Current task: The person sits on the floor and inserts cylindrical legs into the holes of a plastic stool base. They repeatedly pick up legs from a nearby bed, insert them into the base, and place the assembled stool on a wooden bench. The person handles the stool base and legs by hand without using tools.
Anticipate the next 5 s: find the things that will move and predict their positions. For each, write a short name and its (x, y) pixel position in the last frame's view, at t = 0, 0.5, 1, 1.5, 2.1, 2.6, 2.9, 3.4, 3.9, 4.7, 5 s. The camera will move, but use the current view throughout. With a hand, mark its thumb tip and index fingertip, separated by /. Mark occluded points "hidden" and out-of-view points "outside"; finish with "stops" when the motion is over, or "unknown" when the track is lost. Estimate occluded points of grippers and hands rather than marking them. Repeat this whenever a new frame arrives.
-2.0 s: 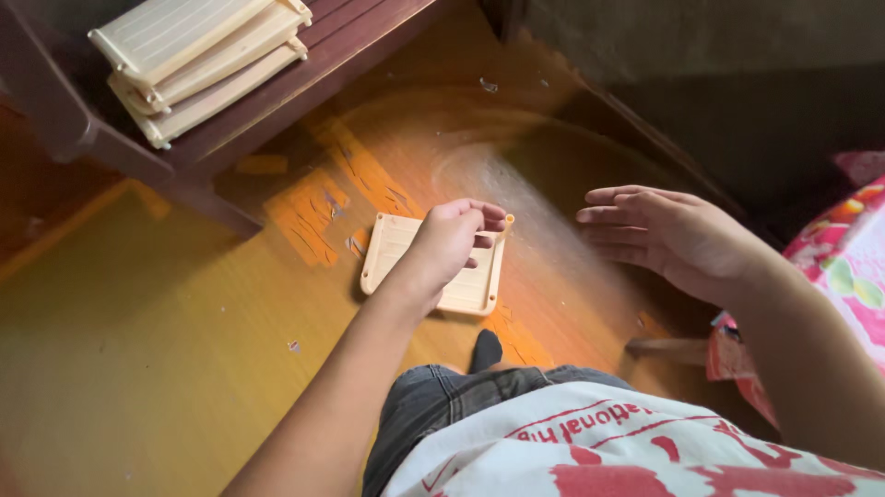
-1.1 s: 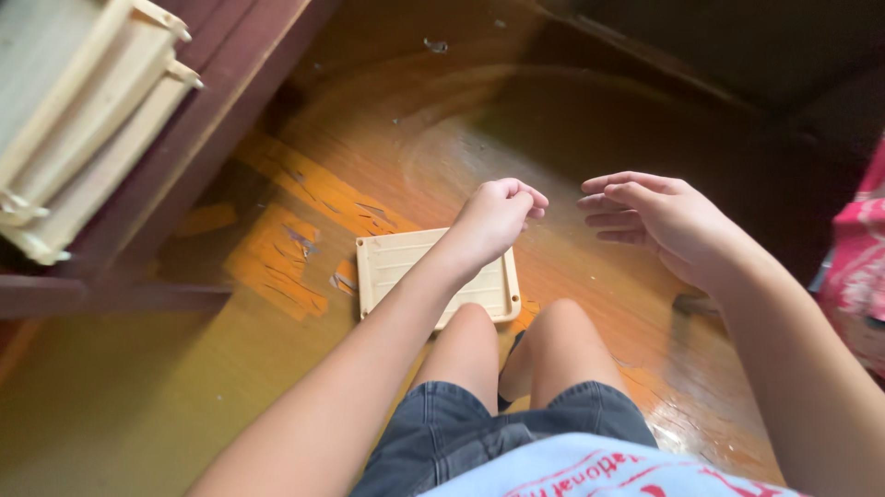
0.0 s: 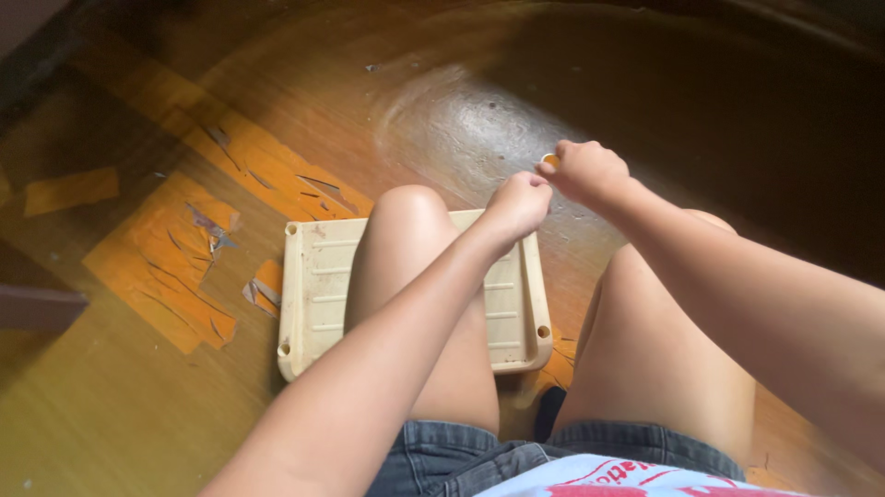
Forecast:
beige ribbed plastic tray base: (415, 294) (415, 294) (415, 294) (415, 294) (415, 294) (415, 294) (435, 272) (479, 181) (584, 125) (853, 247) outside
beige cylindrical plastic leg: (545, 168) (548, 182) (541, 199) (554, 187) (574, 161) (553, 159) (538, 157) (549, 137) (611, 128) (808, 209) outside
left hand: (542, 190)/(547, 193) (542, 182)/(541, 183) (532, 188)/(536, 181) (528, 186)/(533, 179) (537, 197)/(530, 172) (522, 204)/(511, 198) (520, 205)/(509, 200) (532, 187)/(521, 184) (598, 183)/(581, 179) (727, 269)/(694, 250) outside
right hand: (538, 168)/(562, 165) (540, 184)/(570, 190) (539, 194)/(558, 184) (558, 154)/(592, 171) (614, 124)/(619, 155) (569, 204)/(564, 222) (550, 262)/(550, 269) (587, 151)/(597, 156) (728, 102)/(750, 81) outside outside

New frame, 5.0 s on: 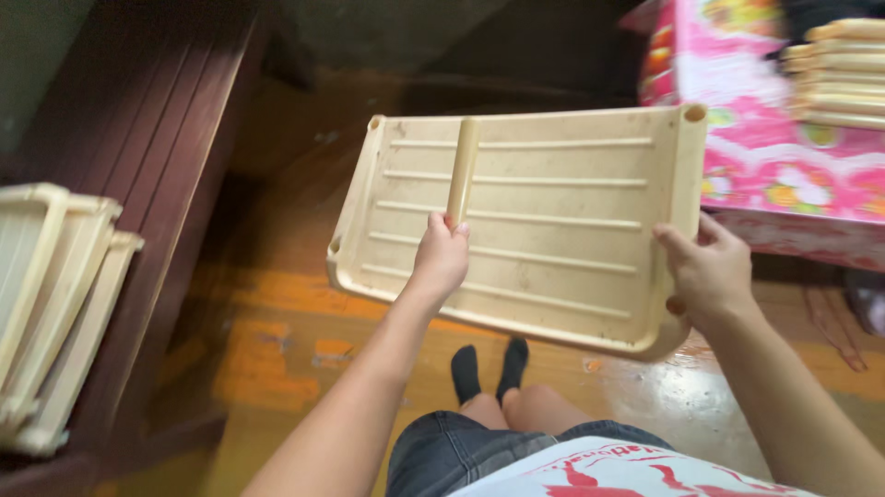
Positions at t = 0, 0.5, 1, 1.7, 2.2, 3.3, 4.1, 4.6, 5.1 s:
beige ribbed plastic tray base: (514, 221) outside outside outside outside outside outside (626, 435) (503, 426)
beige cylindrical plastic leg: (460, 177) (691, 133) outside outside outside outside outside hidden hidden
left hand: (463, 223)/(453, 221) (675, 186)/(657, 183) outside/(864, 142) (883, 22)/(876, 13) outside (747, 36)/(698, 31) (473, 449)/(474, 455) outside outside
right hand: (662, 231)/(667, 219) outside outside outside outside outside (766, 117)/(745, 137) (585, 160)/(574, 174) (515, 163)/(506, 177)

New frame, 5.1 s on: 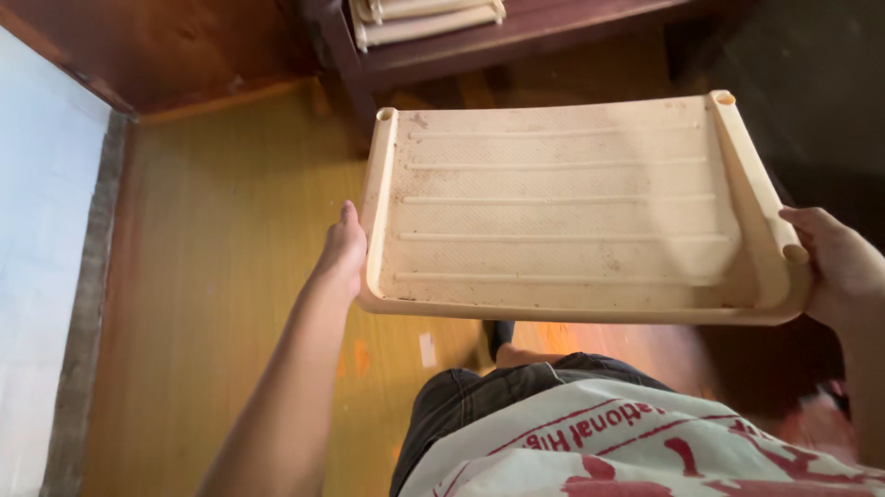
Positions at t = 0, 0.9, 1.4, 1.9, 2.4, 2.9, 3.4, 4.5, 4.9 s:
beige ribbed plastic tray base: (564, 207) (594, 215) (588, 211) (597, 151) (531, 132) (479, 99) (482, 109) (483, 106) (494, 105)
left hand: (348, 205)/(377, 222) (410, 205)/(411, 202) (420, 194)/(421, 190) (440, 178)/(434, 176) (394, 163)/(362, 181) (358, 176)/(329, 174) (362, 177)/(340, 170) (369, 168)/(350, 168) (364, 151)/(349, 140)
right hand: (788, 211)/(763, 218) (810, 273)/(820, 249) (799, 283)/(794, 291) (789, 202)/(766, 206) (696, 172)/(680, 177) (618, 146)/(608, 152) (603, 167)/(598, 177) (619, 138)/(619, 147) (635, 160)/(640, 159)

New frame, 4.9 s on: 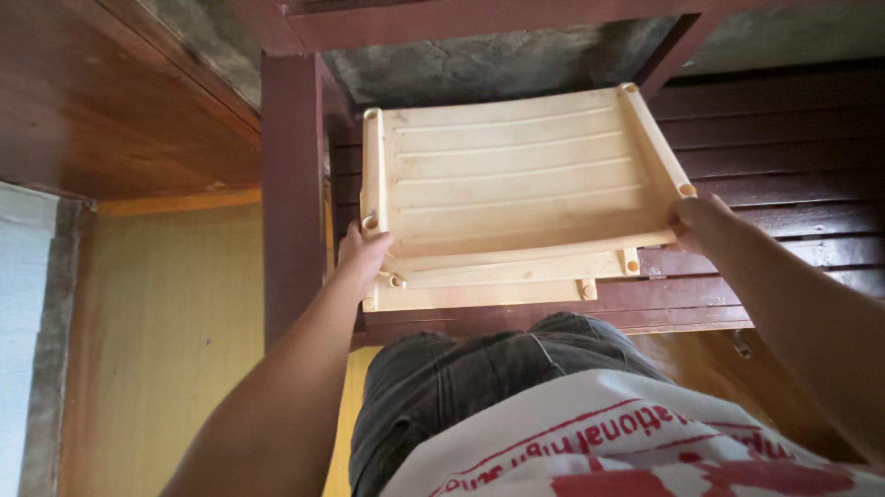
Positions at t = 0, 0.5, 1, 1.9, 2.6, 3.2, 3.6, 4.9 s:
beige ribbed plastic tray base: (519, 177) (599, 177) (767, 236) outside outside outside outside (855, 379)
left hand: (391, 239)/(374, 226) (433, 220)/(422, 201) (556, 232)/(548, 204) outside outside outside outside (799, 271)/(776, 267)
right hand: (668, 217)/(672, 214) (749, 287)/(779, 265) outside outside outside outside outside outside

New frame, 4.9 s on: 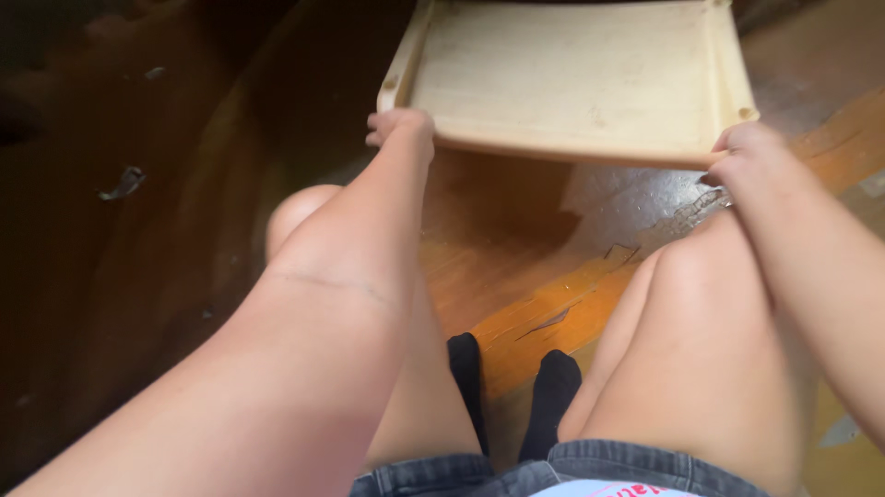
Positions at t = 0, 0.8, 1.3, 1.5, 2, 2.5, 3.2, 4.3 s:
beige ribbed plastic tray base: (567, 76) (536, 144) (499, 145) (499, 147) (585, 22) stops
left hand: (390, 110)/(382, 131) (437, 200)/(429, 193) (428, 227)/(434, 215) (436, 230)/(438, 213) (500, 124)/(510, 122) outside unknown
right hand: (712, 144)/(714, 136) (664, 209)/(665, 211) (542, 239)/(537, 224) (544, 228)/(541, 220) (573, 142)/(558, 132) (813, 32)/outside unknown

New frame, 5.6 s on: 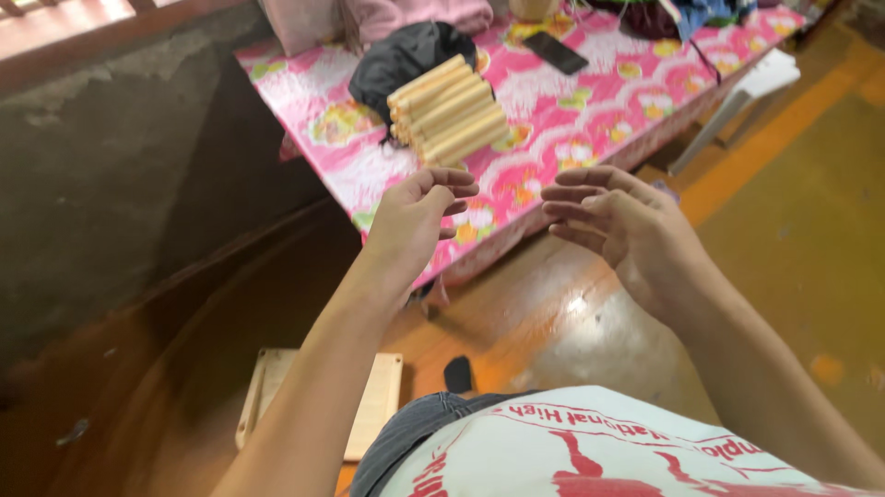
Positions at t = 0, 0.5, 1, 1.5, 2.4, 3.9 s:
beige cylindrical plastic leg: (426, 80) (426, 80) (426, 80) (426, 80) (536, 26) (576, 60)
left hand: (448, 189)/(472, 181) (538, 63)/(554, 59) (540, 62)/(547, 56) (537, 72)/(541, 69) (473, 83)/(472, 89) (513, 97)/(495, 104)
right hand: (594, 200)/(566, 180) (679, 44)/(649, 36) (655, 4)/(631, 6) (628, 22)/(608, 29) (559, 35)/(551, 47) (619, 51)/(596, 59)

